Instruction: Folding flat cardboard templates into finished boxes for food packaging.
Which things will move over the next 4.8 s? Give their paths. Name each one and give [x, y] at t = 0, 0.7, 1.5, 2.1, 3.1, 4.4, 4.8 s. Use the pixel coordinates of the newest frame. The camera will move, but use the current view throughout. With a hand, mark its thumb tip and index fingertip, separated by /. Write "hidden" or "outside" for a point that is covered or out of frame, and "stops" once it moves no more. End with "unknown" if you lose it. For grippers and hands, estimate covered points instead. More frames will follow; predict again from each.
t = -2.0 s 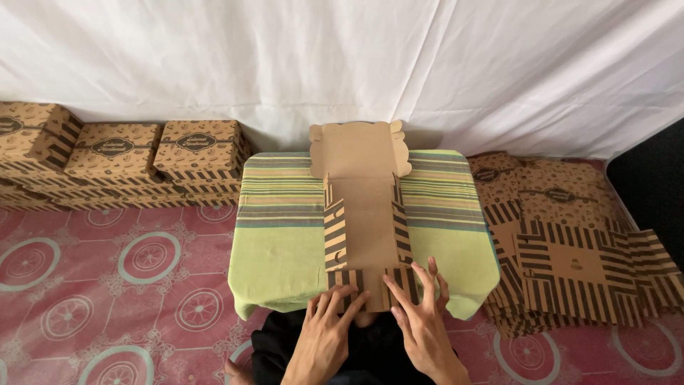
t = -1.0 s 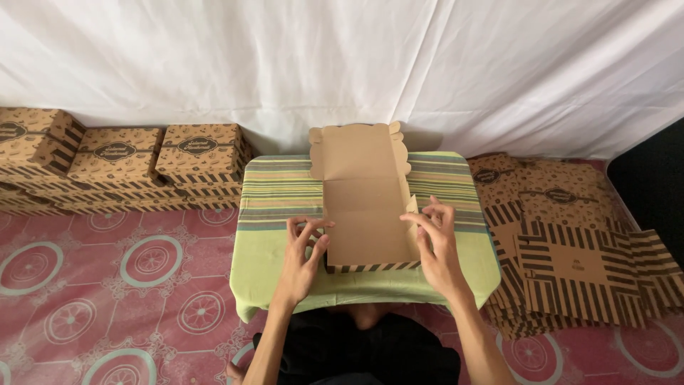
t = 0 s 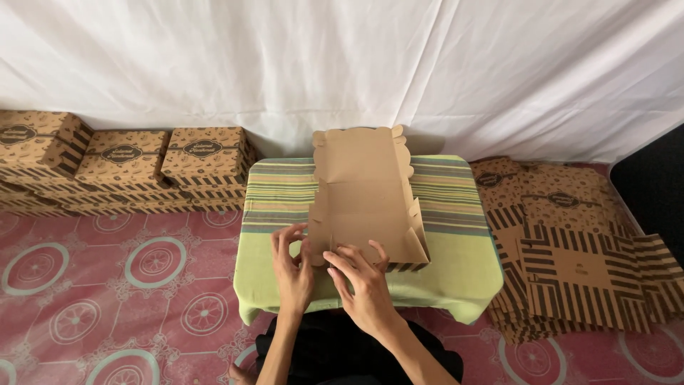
left hand: [309, 241]/[307, 226] [325, 258]/[304, 225] [329, 260]/[311, 228] [329, 260]/[314, 233] [328, 256]/[318, 238] [336, 260]/[339, 262] [338, 261]/[337, 264]
right hand: [331, 271]/[324, 256] [335, 274]/[328, 251] [337, 274]/[328, 251] [337, 273]/[328, 250] [342, 259]/[335, 260] [351, 253]/[346, 260] [355, 230]/[350, 229]

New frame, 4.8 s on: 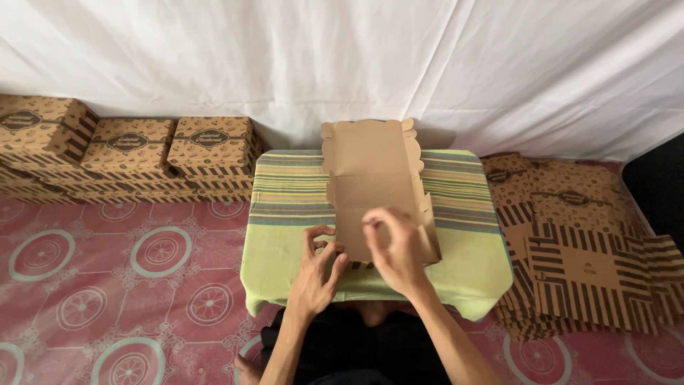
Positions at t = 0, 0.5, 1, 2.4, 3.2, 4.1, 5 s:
left hand: [347, 254]/[345, 257] [327, 250]/[332, 256] [369, 269]/[362, 251] [418, 266]/[424, 249] [423, 268]/[428, 251] [417, 250]/[406, 218] [407, 246]/[404, 228]
right hand: [365, 224]/[360, 222] [428, 246]/[430, 235] [436, 250]/[438, 233] [424, 265]/[424, 251] [423, 262]/[424, 248] [422, 252]/[421, 232] [417, 241]/[415, 248]

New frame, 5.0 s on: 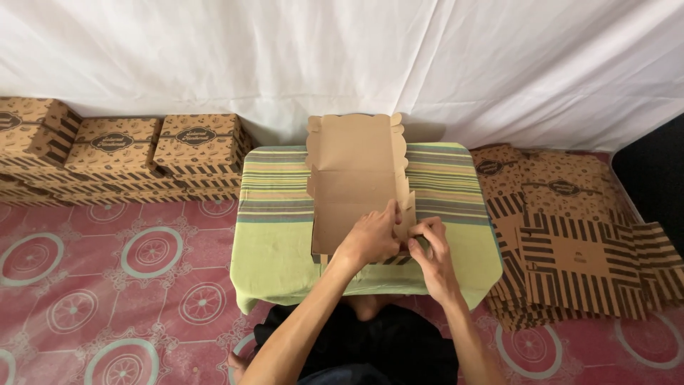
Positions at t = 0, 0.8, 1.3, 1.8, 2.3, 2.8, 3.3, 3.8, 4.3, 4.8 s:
left hand: [399, 241]/[395, 223] [316, 210]/[330, 180] [318, 206]/[324, 182] [327, 181]/[318, 168] [326, 182]/[323, 168] [330, 185]/[324, 180] [323, 190]/[327, 187] stops
right hand: [408, 236]/[406, 243] [405, 226]/[412, 186] [403, 211]/[419, 185] [400, 202]/[414, 184] [402, 196]/[406, 180] [404, 197]/[405, 184] [403, 197]/[404, 188] [408, 200]/[407, 189] [417, 201]/[418, 190] [413, 200]/[401, 193]

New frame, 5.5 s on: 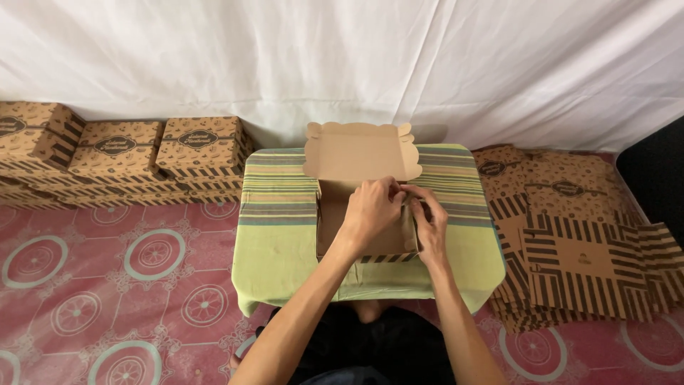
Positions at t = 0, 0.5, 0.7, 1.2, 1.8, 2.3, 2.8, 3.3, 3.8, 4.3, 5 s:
left hand: [402, 197]/[395, 197] [398, 197]/[396, 197] [401, 200]/[399, 198] [401, 200]/[399, 198] [401, 199]/[402, 198] [400, 202]/[400, 201] [402, 197]/[411, 186] [404, 198]/[407, 194] [406, 198]/[408, 194] stops
right hand: [411, 199]/[401, 186] [417, 198]/[417, 185] [417, 198]/[414, 188] [415, 199]/[412, 196] [419, 199]/[416, 197] [420, 201]/[417, 197] [417, 200]/[414, 197] [417, 201]/[414, 198] [422, 201]/[418, 198] [419, 202]/[416, 198] [421, 200]/[423, 187]

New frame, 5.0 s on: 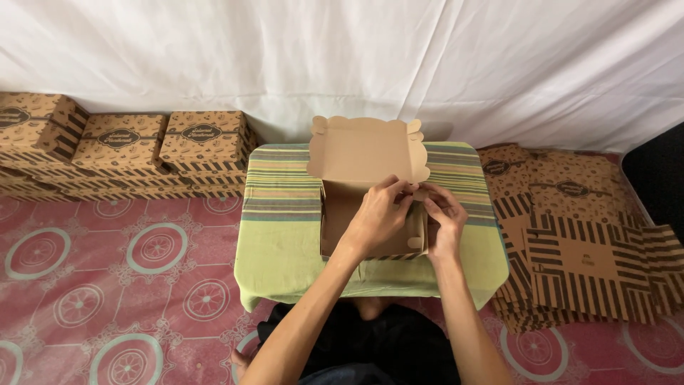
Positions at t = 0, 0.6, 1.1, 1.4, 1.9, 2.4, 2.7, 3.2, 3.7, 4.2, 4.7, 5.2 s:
left hand: [411, 199]/[412, 197] [410, 201]/[412, 197] [408, 201]/[415, 191] [409, 203]/[415, 192] [406, 202]/[419, 191] [409, 195]/[400, 185] [403, 197]/[397, 187] [398, 198]/[410, 196] [395, 199]/[408, 195] [410, 194]/[405, 202] [417, 208]/[409, 207] [401, 203]/[410, 207]
right hand: [425, 198]/[426, 184] [422, 198]/[420, 188] [421, 199]/[418, 190] [421, 202]/[418, 192] [424, 198]/[417, 191] [425, 195]/[425, 187] [418, 193]/[421, 183] [416, 195]/[414, 190] [414, 197]/[411, 191] [415, 197]/[411, 193] [421, 194]/[413, 188] [413, 199]/[407, 192]

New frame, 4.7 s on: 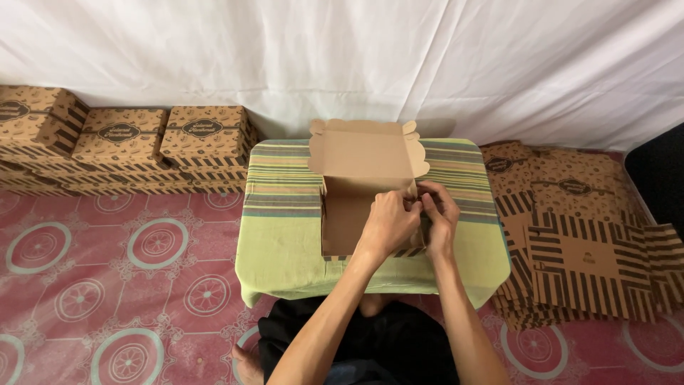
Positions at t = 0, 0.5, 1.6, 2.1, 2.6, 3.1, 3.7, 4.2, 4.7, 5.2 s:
left hand: [419, 206]/[411, 205] [404, 201]/[413, 205] [321, 195]/[323, 184] [315, 194]/[319, 186] [322, 205]/[319, 187] [322, 200]/[319, 190] [323, 201]/[318, 183] [333, 204]/[325, 182] [330, 204]/[323, 185] [317, 199]/[319, 199]
right hand: [424, 192]/[415, 186] [416, 196]/[409, 190] [413, 199]/[407, 192] [337, 224]/[333, 189] [338, 236]/[326, 181] [340, 233]/[324, 183] [339, 237]/[322, 187] [337, 198]/[335, 198] [330, 189]/[337, 205] [330, 199]/[338, 210]

